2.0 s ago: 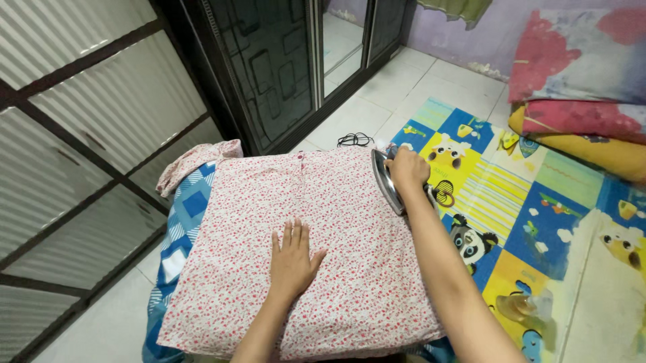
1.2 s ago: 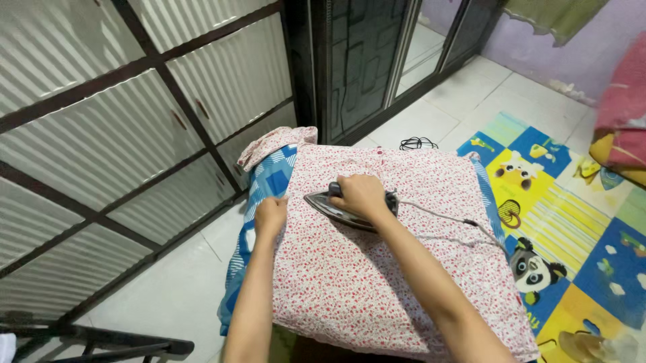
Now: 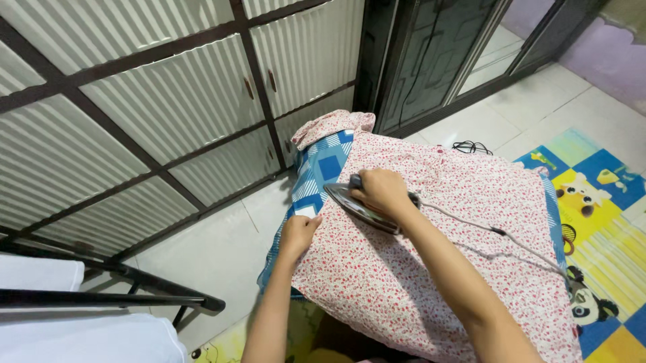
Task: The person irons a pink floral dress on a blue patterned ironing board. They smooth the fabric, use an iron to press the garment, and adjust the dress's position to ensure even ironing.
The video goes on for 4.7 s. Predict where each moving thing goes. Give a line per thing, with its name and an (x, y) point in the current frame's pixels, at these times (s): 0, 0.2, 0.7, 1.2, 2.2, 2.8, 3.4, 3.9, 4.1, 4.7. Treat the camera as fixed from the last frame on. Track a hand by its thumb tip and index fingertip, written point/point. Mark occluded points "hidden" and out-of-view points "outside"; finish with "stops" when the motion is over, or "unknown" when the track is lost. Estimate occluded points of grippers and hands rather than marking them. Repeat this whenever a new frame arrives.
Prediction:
dark grey clothes iron: (370, 205) (402, 231) (352, 214) (374, 244) (529, 273) (517, 275) (563, 316) (568, 300) (566, 285) (479, 291)
pink floral dress: (434, 242) (433, 243) (433, 243) (435, 237) (421, 245) (428, 253) stops
left hand: (321, 218)/(309, 234) (319, 218)/(312, 232) (312, 237)/(305, 253) (309, 243)/(301, 262) (306, 246)/(295, 252) (460, 278)/(438, 239) (458, 282)/(433, 242) (460, 282)/(434, 241) (457, 283)/(433, 243) (363, 241)/(333, 215)
right hand: (351, 193)/(364, 184) (382, 224)/(401, 214) (332, 205)/(348, 193) (352, 239)/(369, 227) (512, 249)/(547, 252) (507, 253)/(533, 258) (553, 287)/(583, 299) (563, 272)/(596, 287) (556, 258)/(590, 267) (459, 290)/(481, 281)

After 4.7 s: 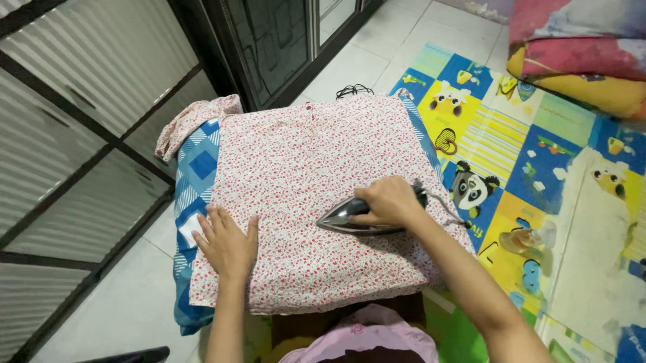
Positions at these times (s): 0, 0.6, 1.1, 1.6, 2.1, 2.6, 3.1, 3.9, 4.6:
dark grey clothes iron: (367, 215) (380, 210) (274, 219) (236, 221) (250, 250) (227, 237) (421, 184) (469, 158) (472, 195)
left hand: (255, 217)/(214, 205) (210, 233)/(210, 247) (203, 241)/(200, 252) (200, 253)/(201, 269) (198, 264)/(194, 288) (193, 265)/(191, 278) (196, 270)/(181, 274) (202, 189)/(198, 200) (200, 189)/(194, 202)
right hand: (351, 222)/(367, 205) (362, 208)/(382, 195) (260, 223)/(272, 204) (222, 223)/(235, 205) (238, 255)/(253, 235) (213, 238)/(228, 222) (409, 164)/(437, 163) (474, 150)/(490, 148) (466, 201)/(480, 203)

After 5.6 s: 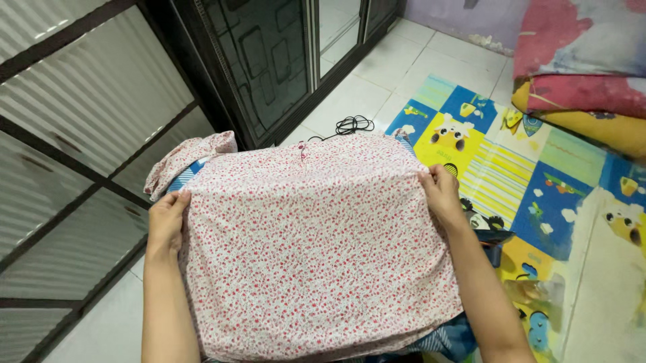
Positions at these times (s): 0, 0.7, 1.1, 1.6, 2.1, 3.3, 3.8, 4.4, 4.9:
pink floral dress: (315, 247) (318, 213) (319, 227) (325, 221) (318, 218) (307, 217) (306, 216) (307, 220) (301, 220)
left hand: (187, 193)/(189, 195) (203, 218)/(188, 212) (221, 282)/(206, 275) (325, 332)/(316, 332) (299, 282)/(298, 269) (338, 303)/(340, 293) (323, 308)/(331, 292) (358, 303)/(358, 290) (410, 306)/(398, 261)
right hand: (421, 175)/(427, 177) (433, 187)/(440, 178) (446, 246)/(456, 235) outside (332, 288)/(337, 273) (453, 251)/(456, 247) (460, 243)/(461, 240) (486, 258)/(487, 255) (479, 246)/(493, 246)

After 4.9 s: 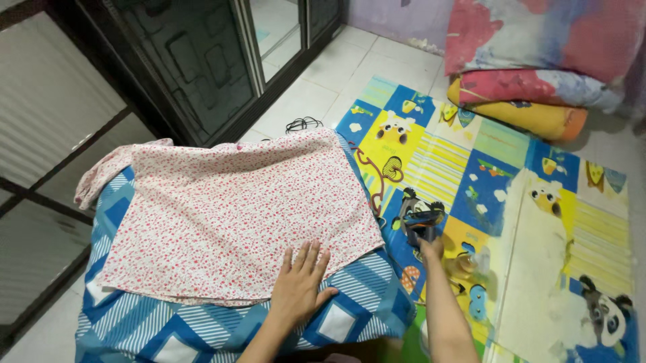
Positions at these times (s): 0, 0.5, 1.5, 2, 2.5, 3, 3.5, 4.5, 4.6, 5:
dark grey clothes iron: (422, 221) (416, 225) (336, 256) (355, 254) (355, 210) (374, 250) (366, 232) (311, 241) (290, 242) (182, 263)
left hand: (337, 290)/(325, 250) (319, 271)/(305, 239) (302, 259)/(286, 229) (308, 266)/(284, 230) (310, 268)/(284, 230) (312, 267)/(284, 228) (277, 273)/(250, 241) (120, 260)/(114, 266) (115, 262)/(110, 269) (111, 271)/(110, 285)
right hand: (414, 233)/(427, 232) (422, 219)/(438, 219) (332, 237)/(349, 234) (355, 230)/(375, 228) (353, 186)/(372, 183) (373, 225)/(395, 225) (353, 221)/(377, 209) (307, 236)/(329, 221) (289, 241)/(309, 224) (182, 264)/(200, 243)

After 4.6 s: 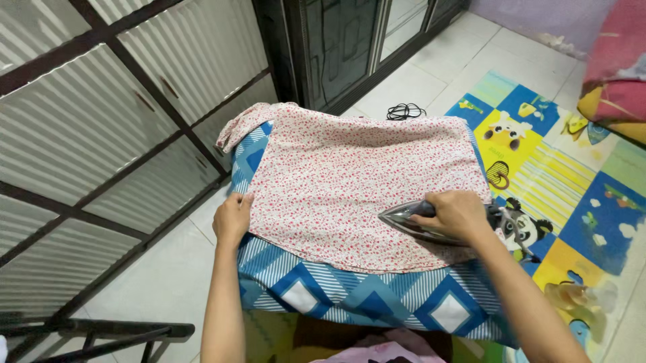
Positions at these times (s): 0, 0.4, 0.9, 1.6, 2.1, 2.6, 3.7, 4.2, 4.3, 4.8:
dark grey clothes iron: (430, 221) (337, 213) (274, 200) (269, 218) (256, 217) (266, 220) (417, 251) (377, 254) (374, 257) (347, 268)
pink floral dress: (363, 190) (362, 183) (359, 176) (360, 182) (360, 182) (360, 182) (359, 196) (359, 188) stops
left hand: (251, 196)/(244, 202) (248, 204)/(242, 215) (240, 212)/(237, 219) (200, 233)/(198, 233) (205, 233)/(194, 228) (208, 230)/(194, 226) (239, 213)/(238, 227) (236, 213)/(233, 224) (237, 212)/(234, 223) (237, 205)/(235, 216)
right hand: (413, 219)/(435, 209) (314, 213)/(331, 199) (252, 198)/(267, 185) (247, 216)/(263, 203) (230, 215)/(248, 202) (242, 219)/(260, 205) (396, 244)/(423, 237) (359, 259)/(382, 246) (356, 268)/(377, 250) (324, 276)/(345, 261)

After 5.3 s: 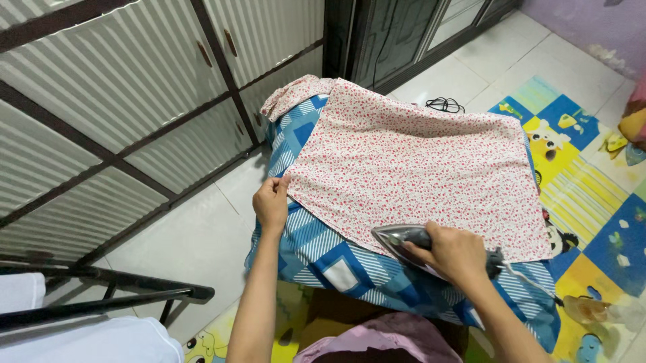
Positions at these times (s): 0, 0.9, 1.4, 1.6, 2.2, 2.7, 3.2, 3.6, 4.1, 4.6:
dark grey clothes iron: (428, 252) (337, 219) (454, 261) (526, 273) (624, 250) (606, 231) (596, 247) (605, 254) stops
pink floral dress: (416, 176) (416, 183) (411, 181) (415, 183) (415, 183) (415, 183) (415, 183) (408, 184) (411, 187) (420, 198)
left hand: (288, 176)/(283, 187) (291, 176)/(284, 187) (288, 182)/(279, 185) (348, 197)/(329, 186) (460, 269)/(449, 225) (459, 274)/(446, 227) (339, 193)/(314, 183) (294, 169)/(278, 170) (301, 155)/(306, 156) (246, 206)/(262, 189)
right hand: (406, 246)/(432, 241) (317, 210)/(338, 202) (408, 256)/(429, 245) (465, 260)/(493, 259) (562, 229)/(590, 236) (578, 240)/(583, 251) (549, 257)/(570, 267) (532, 252)/(522, 257) (537, 222)/(538, 227) (610, 292)/(611, 286)

